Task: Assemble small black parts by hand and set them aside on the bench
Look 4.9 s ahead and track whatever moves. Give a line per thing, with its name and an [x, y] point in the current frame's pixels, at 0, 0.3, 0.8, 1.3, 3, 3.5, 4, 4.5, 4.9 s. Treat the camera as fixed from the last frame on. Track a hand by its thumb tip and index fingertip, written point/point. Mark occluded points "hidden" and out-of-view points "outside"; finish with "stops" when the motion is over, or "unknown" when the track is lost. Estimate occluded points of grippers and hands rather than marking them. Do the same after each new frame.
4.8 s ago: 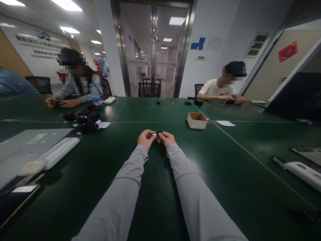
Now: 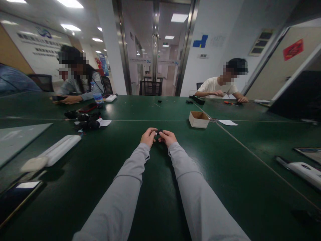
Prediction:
small black plastic part with metal fitting: hidden hidden hidden hidden hidden [194, 163] [157, 139] [158, 136] [157, 134]

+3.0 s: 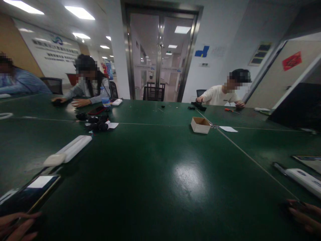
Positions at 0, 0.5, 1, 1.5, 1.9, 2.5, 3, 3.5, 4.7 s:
small black plastic part with metal fitting: hidden [197, 165] [161, 143] [163, 140] [162, 138] [161, 140] [162, 139] [160, 139] [163, 138]

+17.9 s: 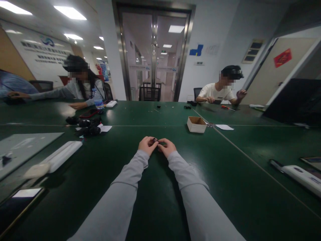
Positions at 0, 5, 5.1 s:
left hand: [158, 143]/[157, 141] [147, 133]/[149, 132] [147, 133]/[149, 131]
right hand: [157, 144]/[159, 142] [152, 134]/[155, 136] [154, 134]/[156, 135]

